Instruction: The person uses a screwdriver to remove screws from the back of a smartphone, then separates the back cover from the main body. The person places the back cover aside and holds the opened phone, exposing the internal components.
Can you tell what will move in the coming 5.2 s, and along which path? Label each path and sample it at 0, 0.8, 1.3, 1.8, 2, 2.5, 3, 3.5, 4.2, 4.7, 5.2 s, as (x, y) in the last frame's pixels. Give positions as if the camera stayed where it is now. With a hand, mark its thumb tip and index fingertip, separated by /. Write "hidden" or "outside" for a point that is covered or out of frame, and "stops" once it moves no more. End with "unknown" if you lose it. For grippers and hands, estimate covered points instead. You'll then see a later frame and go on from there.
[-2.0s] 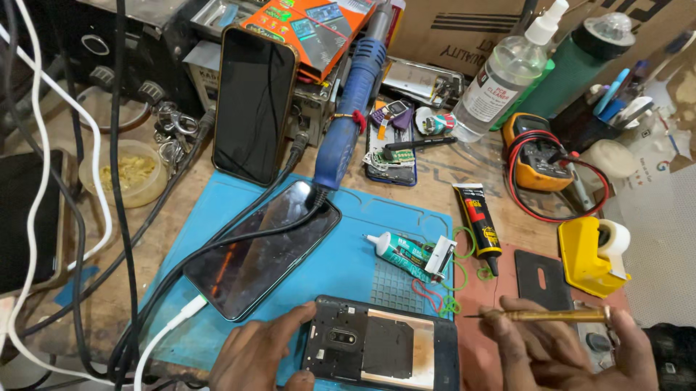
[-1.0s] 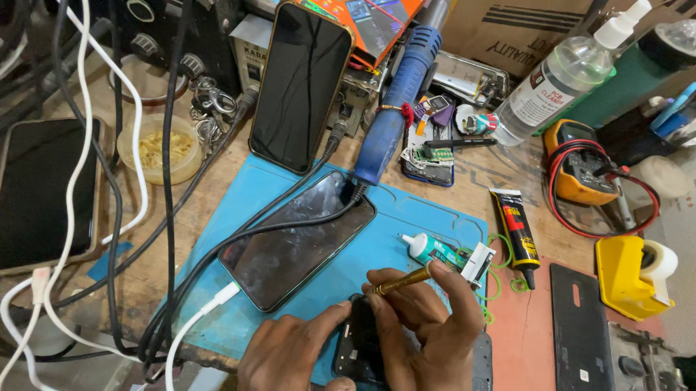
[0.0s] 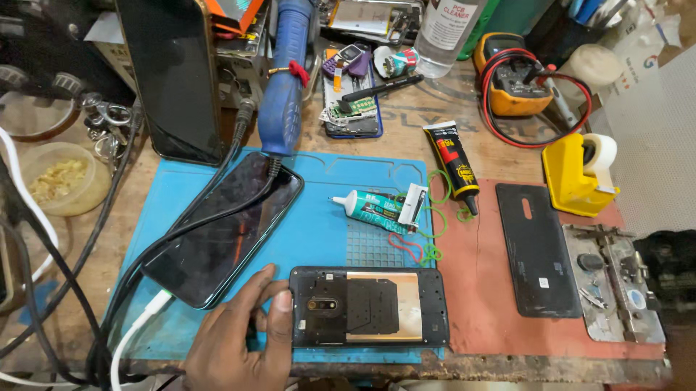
gold precision screwdriver: hidden hidden hidden hidden hidden (351, 243) (327, 242) (284, 253) (307, 232) (317, 228) (308, 239)
black smartphone with exposed back: (369, 307) (371, 310) (369, 312) (365, 312) (365, 311) (352, 311) (335, 312) (359, 309) stops
left hand: (284, 295)/(264, 271) (285, 300)/(268, 278) (286, 301)/(268, 278) (290, 301)/(270, 281) (289, 303)/(270, 280) (274, 315)/(278, 277) (279, 314)/(278, 279) (272, 314)/(275, 280) stops
right hand: (594, 288)/outside (556, 373)/(614, 331) unknown

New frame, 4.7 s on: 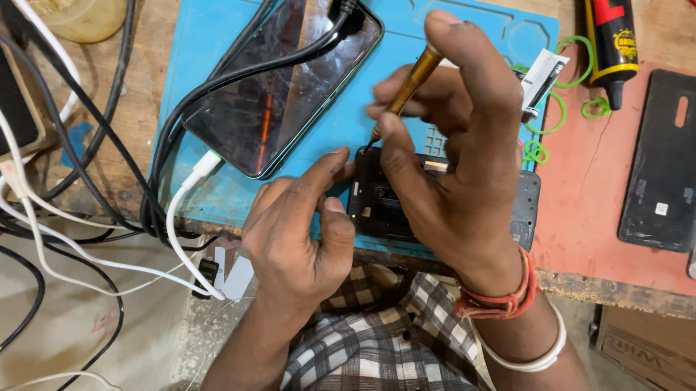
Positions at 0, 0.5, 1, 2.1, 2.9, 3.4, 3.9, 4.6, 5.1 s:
gold precision screwdriver: (407, 90) (390, 105) (397, 99) (418, 207) (374, 230) (359, 246) (360, 231) (376, 221) (398, 213)
black smartphone with exposed back: (440, 198) (436, 200) (433, 193) (440, 180) (442, 197) (445, 196) (449, 193) (447, 191) (444, 189)
left hand: (337, 191)/(335, 151) (333, 192)/(331, 151) (330, 188)/(329, 142) (330, 194)/(331, 135) (328, 191)/(329, 132) (329, 209)/(336, 138) (350, 250)/(353, 212) (351, 235)/(344, 207) (364, 247)/(346, 195)
right hand: (394, 129)/(445, 73) (371, 137)/(415, 61) (379, 140)/(432, 39) (396, 235)/(462, 180) (371, 247)/(386, 230) (330, 274)/(356, 246) (352, 253)/(378, 238) (365, 254)/(400, 212) (384, 225)/(452, 190)

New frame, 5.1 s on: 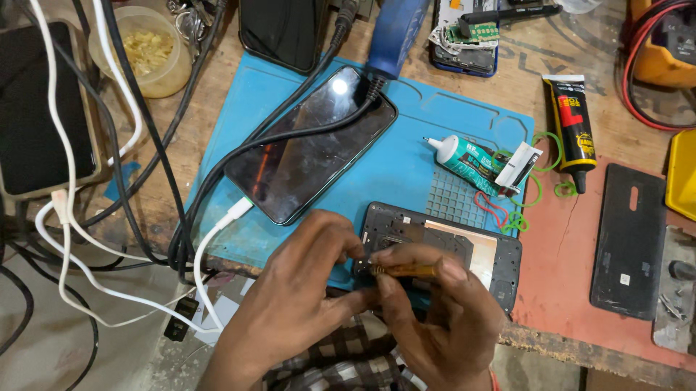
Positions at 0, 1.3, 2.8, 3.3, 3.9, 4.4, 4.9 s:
gold precision screwdriver: (402, 270) (622, 339) (597, 353) (620, 359) (612, 352) stops
black smartphone with exposed back: (440, 252) (473, 271) (471, 271) (469, 271) (469, 269) (458, 269) (456, 268)
left hand: (366, 299)/(354, 249) (435, 309)/(416, 217) (434, 307)/(411, 234) (433, 307)/(409, 234) (501, 364)/(502, 339) (547, 341)/(537, 313) (544, 337)/(529, 305)
right hand: (387, 280)/(451, 257) (596, 346)/(604, 315) (584, 356)/(692, 371) (591, 353)/(682, 370) (586, 351)/(684, 363) (573, 356)/(678, 362) (574, 345)/(687, 367)

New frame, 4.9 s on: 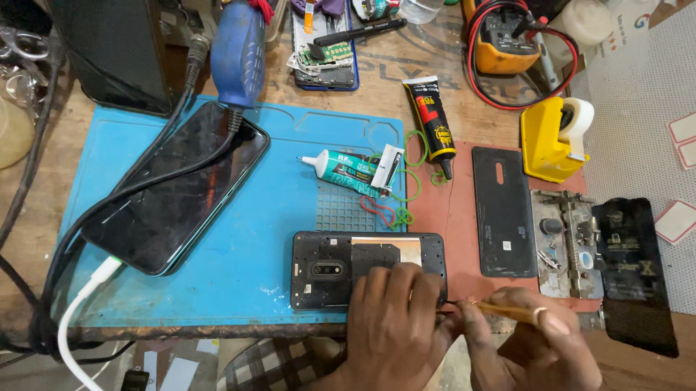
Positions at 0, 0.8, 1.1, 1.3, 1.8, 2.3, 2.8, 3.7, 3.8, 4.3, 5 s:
gold precision screwdriver: (498, 311) (509, 315) (494, 311) (486, 312) (466, 313) (480, 315) (474, 314) (482, 312) (485, 315) (477, 316) (517, 308)
left hand: (455, 314)/(436, 288) (447, 336)/(425, 286) (443, 335)/(422, 286) (441, 335)/(417, 290) (433, 329)/(418, 284) (424, 319)/(431, 287) (431, 314)/(423, 294) (438, 316)/(426, 289) (434, 321)/(428, 292) (431, 322)/(423, 298) (437, 322)/(423, 275)
right hand: (476, 314)/(549, 309) (488, 316)/(566, 309) (472, 315)/(545, 308) (460, 312)/(531, 304) (443, 319)/(475, 306) (448, 314)/(515, 309) (464, 307)/(507, 287) (463, 311)/(512, 293) (470, 316)/(508, 297) (451, 324)/(502, 307) (492, 314)/(578, 301)

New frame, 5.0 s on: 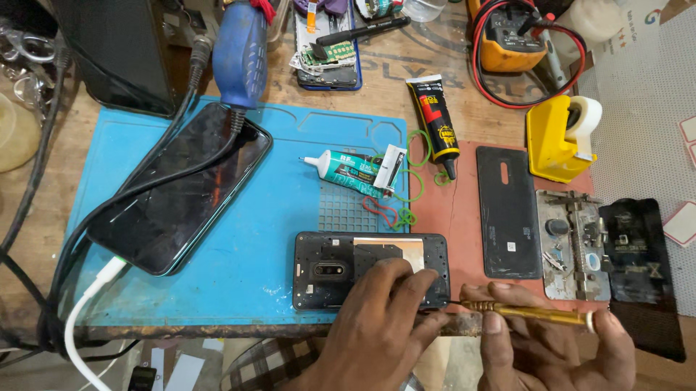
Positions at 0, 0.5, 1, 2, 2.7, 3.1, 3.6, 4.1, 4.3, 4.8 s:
gold precision screwdriver: (524, 312) (499, 307) (475, 232) (449, 249) stops
black smartphone with exposed back: (372, 272) (371, 270) (370, 270) (371, 263) (509, 213) (402, 215) (333, 199) (306, 193) (295, 205) (283, 230)
left hand: (442, 324)/(429, 276) (349, 315)/(323, 238) (336, 315)/(308, 233) (333, 309)/(298, 203) (337, 311)/(295, 208) (373, 271)/(334, 185) (327, 224)/(303, 164) (322, 225)/(273, 162) (329, 244)/(273, 166) (321, 287)/(264, 178)
right hand: (499, 316)/(587, 304) (469, 306)/(497, 270) (481, 273)/(517, 232) (382, 306)/(444, 213) (569, 251)/(474, 202) (464, 228)/(401, 216) (415, 259)/(386, 243) (481, 249)/(479, 224) (464, 299)/(477, 277) (411, 314)/(418, 299)

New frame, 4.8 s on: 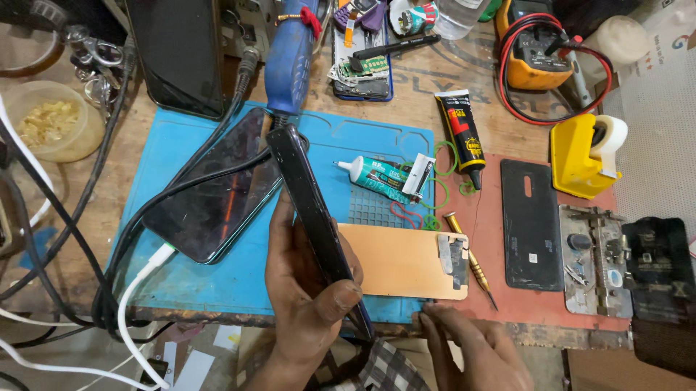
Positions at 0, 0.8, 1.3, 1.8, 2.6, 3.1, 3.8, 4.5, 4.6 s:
black smartphone with exposed back: (319, 230) (319, 229) (315, 233) (324, 233) (500, 240) (526, 245) (419, 165) (438, 190) (440, 193)
left hand: (356, 284)/(300, 181) (346, 285)/(305, 182) (271, 271)/(368, 209) (289, 278)/(374, 219) (495, 299)/(501, 189) (507, 288)/(530, 198) (370, 162)/(470, 162) (392, 211)/(474, 202) (391, 215)/(475, 201)
right hand: (430, 321)/(438, 307) (543, 271)/(572, 263) (411, 314)/(430, 286) (372, 324)/(408, 293) (663, 346)/outside (540, 298)/(584, 233) (508, 318)/(538, 306) (418, 295)/(486, 277) (419, 296)/(488, 279)

